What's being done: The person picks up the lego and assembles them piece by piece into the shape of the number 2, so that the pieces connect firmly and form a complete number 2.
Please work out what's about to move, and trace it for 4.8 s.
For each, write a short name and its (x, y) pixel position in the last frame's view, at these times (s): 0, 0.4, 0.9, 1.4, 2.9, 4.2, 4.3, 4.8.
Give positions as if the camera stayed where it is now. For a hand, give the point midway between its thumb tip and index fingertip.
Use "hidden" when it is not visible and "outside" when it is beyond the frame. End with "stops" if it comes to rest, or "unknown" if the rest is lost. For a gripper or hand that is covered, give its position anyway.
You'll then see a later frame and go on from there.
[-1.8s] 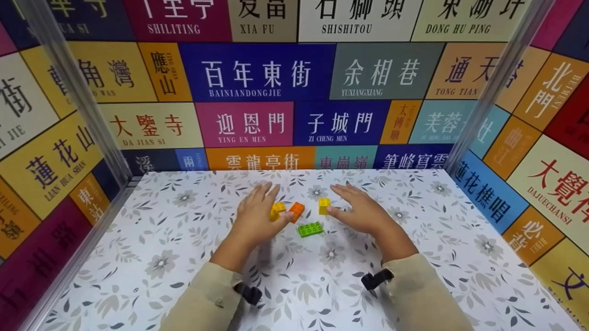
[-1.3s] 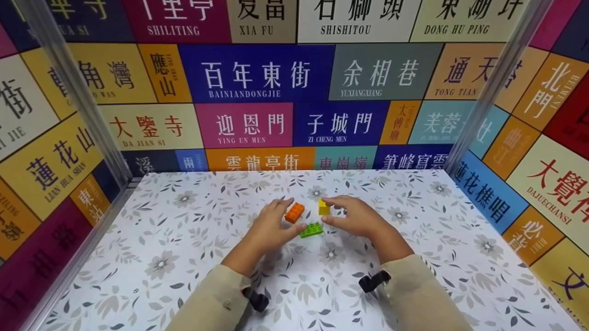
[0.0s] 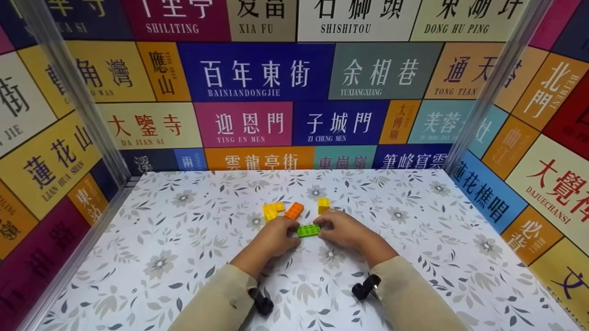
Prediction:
green lego brick: (308, 230) (307, 231) (303, 231) (298, 232) (294, 241) stops
left hand: (306, 228) (305, 230) (301, 230) (296, 231) (292, 239) stops
right hand: (322, 225) (321, 227) (317, 227) (313, 228) (309, 235) (334, 197) (335, 197) (331, 200)

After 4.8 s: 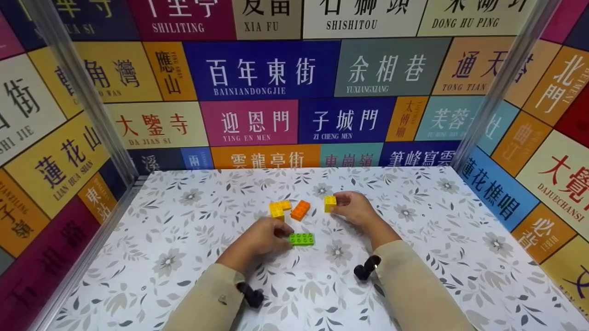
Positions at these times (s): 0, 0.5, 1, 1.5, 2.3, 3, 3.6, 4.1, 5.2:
yellow square lego brick: (329, 204) (328, 204) (322, 204) (312, 207) (296, 222) (296, 231) stops
right hand: (338, 198) (336, 199) (331, 200) (320, 203) (303, 215) (302, 223) (303, 227) stops

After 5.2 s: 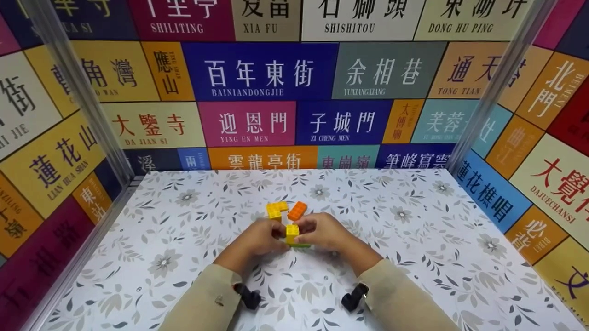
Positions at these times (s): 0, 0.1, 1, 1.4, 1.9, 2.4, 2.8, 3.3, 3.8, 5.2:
left hand: (293, 238) (294, 238) (296, 227) stops
right hand: (299, 230) (299, 230) (301, 225) (301, 225) (301, 227) (301, 225) (310, 207) (309, 201) (305, 204) (310, 202)

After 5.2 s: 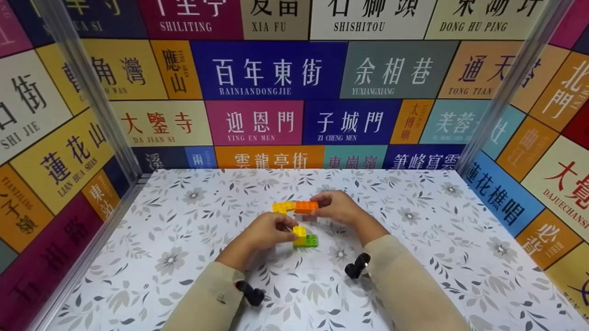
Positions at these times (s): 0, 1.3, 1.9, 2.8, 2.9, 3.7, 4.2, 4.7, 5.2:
orange lego brick: (306, 207) (307, 217) (305, 222) (305, 224) stops
right hand: (316, 202) (318, 212) (316, 218) stops

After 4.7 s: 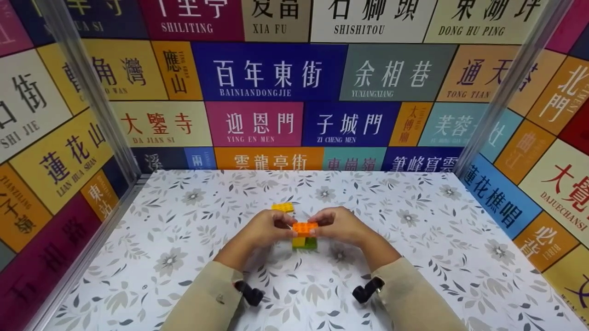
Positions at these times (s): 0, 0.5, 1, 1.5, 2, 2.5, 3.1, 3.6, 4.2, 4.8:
yellow square lego brick: (279, 211) (279, 211) (279, 211) (279, 211) (279, 211) (281, 212) (282, 212) (293, 209) (303, 205) (307, 210)
right hand: (315, 223) (314, 223) (314, 222) (313, 208) (299, 206) (291, 209) (292, 209) (303, 202) (312, 199) (316, 203)

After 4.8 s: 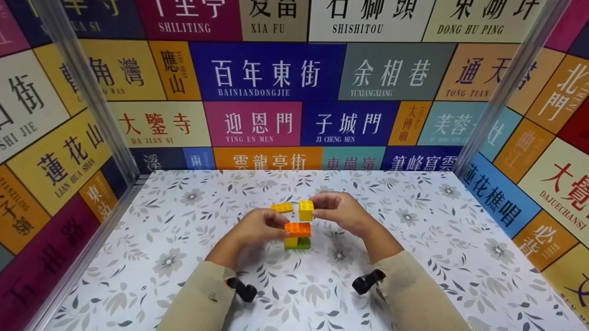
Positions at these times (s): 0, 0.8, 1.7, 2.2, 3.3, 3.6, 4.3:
yellow square lego brick: (306, 210) (304, 219) stops
right hand: (315, 203) (314, 211) stops

